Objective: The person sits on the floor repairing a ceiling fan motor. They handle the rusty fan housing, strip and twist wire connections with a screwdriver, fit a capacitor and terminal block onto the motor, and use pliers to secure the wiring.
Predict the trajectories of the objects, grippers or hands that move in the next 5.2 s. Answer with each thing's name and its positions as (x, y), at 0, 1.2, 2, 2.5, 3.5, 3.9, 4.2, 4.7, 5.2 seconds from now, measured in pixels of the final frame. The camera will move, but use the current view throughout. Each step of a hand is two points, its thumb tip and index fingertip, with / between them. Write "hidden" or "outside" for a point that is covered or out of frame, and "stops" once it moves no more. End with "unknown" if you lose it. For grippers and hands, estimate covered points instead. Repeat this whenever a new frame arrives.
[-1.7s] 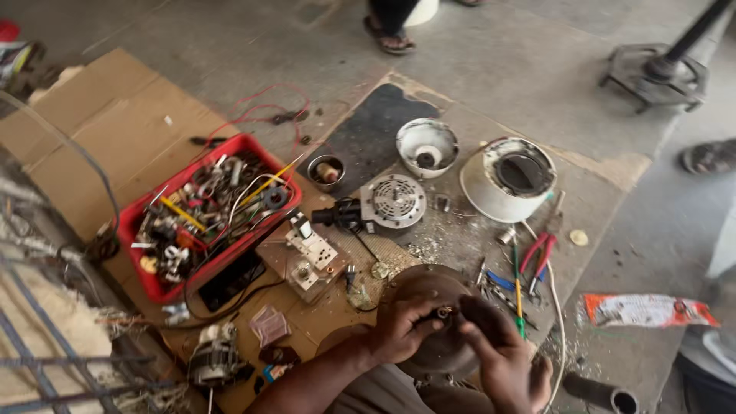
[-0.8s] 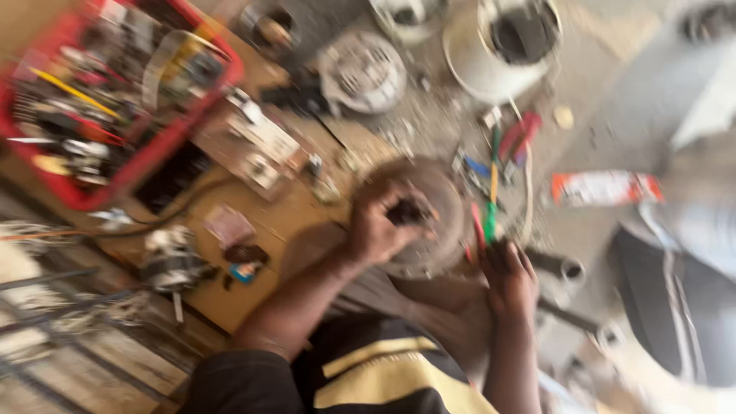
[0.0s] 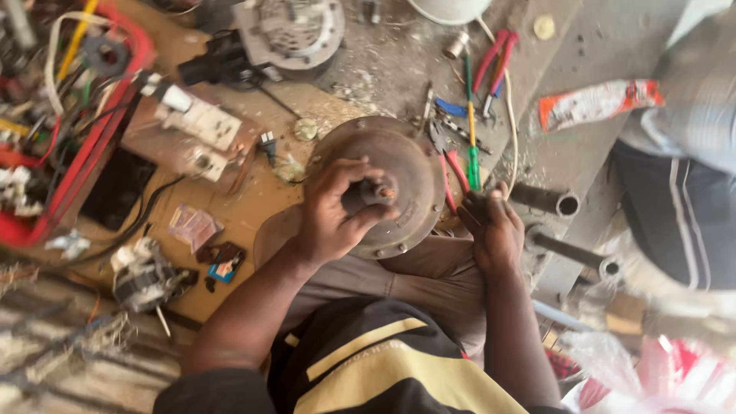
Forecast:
rusty brown ceiling fan motor housing: (375, 187) (391, 170) (381, 192) (370, 188) (374, 189) stops
small screwdriver with amber handle: hidden hidden (497, 192) (410, 190) (497, 178) (419, 181) (499, 180) (518, 159) (535, 142)
left hand: (395, 212)/(377, 172) (377, 215)/(373, 191) (378, 200)/(374, 180) (359, 194)/(359, 178) (360, 174)/(362, 173) (357, 175)/(357, 171) (362, 174)/(364, 175) (357, 164)/(359, 161) (327, 144)/(341, 149)
right hand: (493, 191)/(482, 187) (399, 205)/(409, 200) (475, 187)/(493, 177) (373, 185)/(373, 177) (444, 185)/(446, 164) (381, 184)/(385, 174) (449, 173)/(454, 169) (395, 194)/(394, 170) (531, 152)/(535, 147)

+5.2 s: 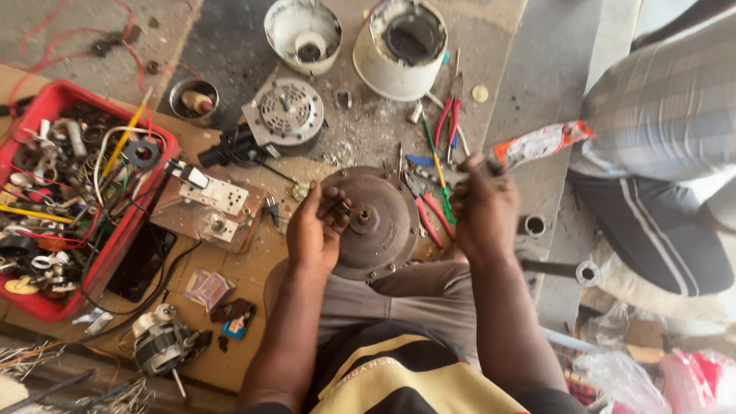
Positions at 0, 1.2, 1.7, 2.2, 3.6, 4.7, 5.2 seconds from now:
small screwdriver with amber handle: (473, 162) (385, 259) (385, 253) (377, 251) (381, 249) (374, 250) (364, 253)
left hand: (318, 190)/(330, 192) (350, 234)/(354, 216) (347, 238)/(347, 213) (343, 235)/(337, 217) stops
right hand: (472, 170)/(474, 166) (388, 266)/(384, 254) (388, 262)/(384, 249) (377, 259)/(376, 246) (379, 254)/(375, 244) (368, 258)/(376, 254) (365, 251)/(364, 262)

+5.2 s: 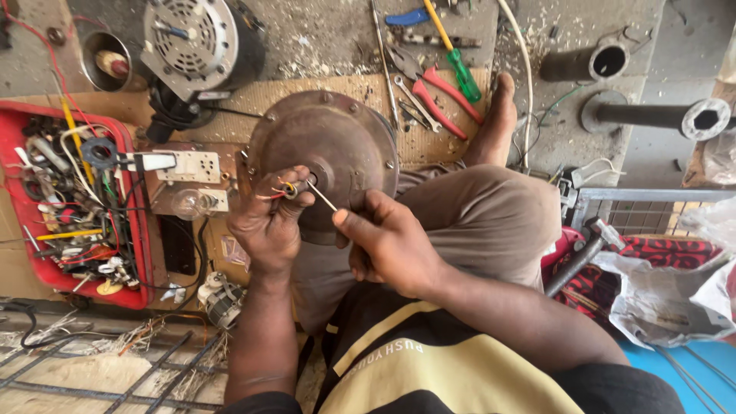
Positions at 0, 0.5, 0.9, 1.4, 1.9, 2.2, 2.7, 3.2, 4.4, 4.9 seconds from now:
small screwdriver with amber handle: (339, 214) (351, 208) (373, 196) (381, 174) (386, 173) (389, 174) (392, 172) (378, 163) (362, 178) (358, 187)
left hand: (309, 193)/(293, 173) (319, 185)/(302, 166) (317, 184)/(297, 167) (320, 184)/(309, 161) (329, 184)/(309, 159) (329, 179)/(313, 164) (330, 179)/(316, 165) (333, 179)/(316, 162) (333, 169)/(330, 162) (315, 174)/(310, 160)
right hand: (338, 214)/(345, 222) (354, 197)/(354, 207) (372, 204)/(370, 183) (387, 184)/(383, 166) (387, 171)/(385, 169) (390, 168)/(390, 168) (395, 163)/(395, 172) (378, 170)/(381, 159) (369, 199)/(350, 179) (354, 205)/(329, 178)

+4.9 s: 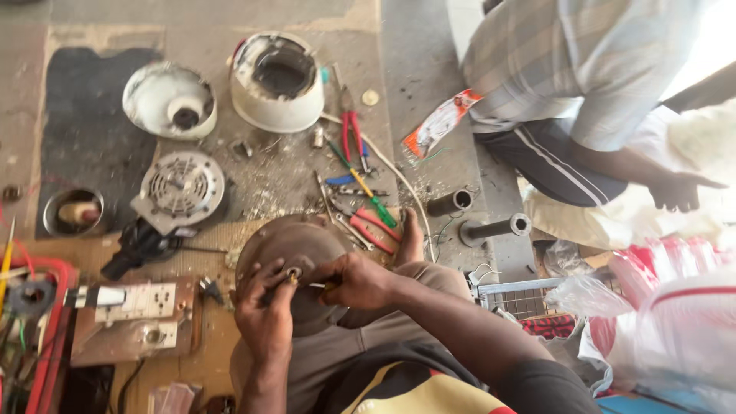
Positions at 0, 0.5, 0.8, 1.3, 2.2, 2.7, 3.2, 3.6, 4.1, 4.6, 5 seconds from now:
rusty brown ceiling fan motor housing: (294, 273) (303, 268) (301, 269) (308, 259) (308, 252) (309, 258) (311, 255) (288, 264) (300, 260) (298, 264) (307, 253)
small screwdriver with amber handle: (328, 285) (337, 284) (338, 278) (349, 262) (334, 233) (330, 237) (334, 239) (369, 247) (368, 260) (375, 262) (373, 265)
left hand: (290, 280)/(287, 268) (304, 270)/(299, 263) (306, 276)/(302, 269) (317, 267)/(312, 269) (317, 247)/(323, 245) (318, 280)/(321, 275) (324, 292)/(328, 302) (320, 259)/(312, 238) (317, 247)/(308, 232) (313, 247)/(300, 239) (340, 252)/(330, 254)
right hand: (326, 301)/(303, 281) (330, 288)/(319, 272) (337, 289)/(325, 280) (348, 275)/(327, 267) (314, 252)/(309, 234) (307, 253)/(305, 234) (312, 256)/(322, 248) (349, 255)/(346, 257) (341, 271)/(339, 270) (349, 268)/(353, 271) (347, 270)/(347, 272)

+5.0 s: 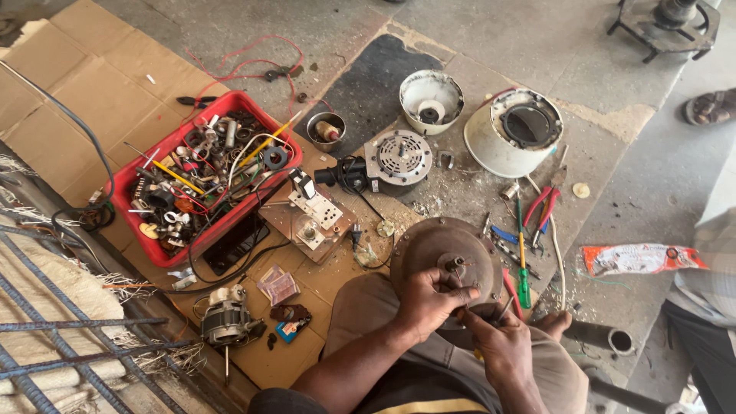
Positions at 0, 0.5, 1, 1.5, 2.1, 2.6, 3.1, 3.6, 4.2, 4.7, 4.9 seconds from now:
rusty brown ceiling fan motor housing: (446, 273) (446, 273) (435, 279) (434, 279) (422, 276) (422, 276) (426, 277) stops
small screwdriver with amber handle: (492, 328) (488, 329) (523, 353) (485, 324) (460, 320) (447, 308) (438, 308) (435, 309) (448, 310) stops
left hand: (473, 293)/(462, 289) (465, 289)/(470, 287) (444, 321)/(437, 323) (439, 279)/(446, 261) (428, 279)/(430, 257) (422, 284)/(427, 257) (421, 291)/(429, 258) (421, 276)/(426, 259) (419, 278)/(429, 264) (423, 278)/(430, 261) (425, 277)/(423, 263)
right hand: (466, 313)/(464, 315) (463, 314)/(463, 313) (499, 342)/(501, 337) (489, 341)/(489, 316) (459, 328)/(453, 310) (444, 317)/(447, 297) (434, 315)/(440, 299) (428, 310)/(434, 297) (445, 312)/(443, 297) (444, 313)/(443, 295) (446, 307)/(451, 300)

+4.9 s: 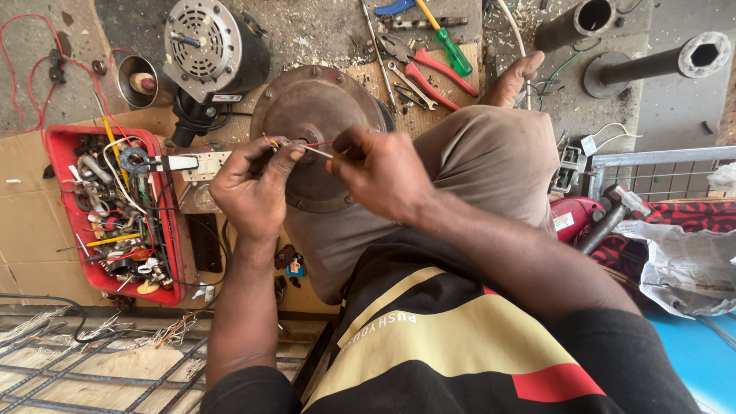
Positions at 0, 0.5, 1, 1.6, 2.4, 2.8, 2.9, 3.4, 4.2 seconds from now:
small screwdriver with amber handle: (339, 160) (334, 143) (342, 152) (351, 151) (345, 153) (346, 150) (345, 157) (340, 146) (346, 160)
right hand: (331, 164)/(336, 149) (336, 154)/(332, 139) (339, 155)/(337, 142) (348, 161)/(345, 141) (341, 162)/(340, 143) (347, 161)/(346, 144) (343, 165)/(345, 150) (341, 158)/(338, 143) (352, 148)/(347, 157)

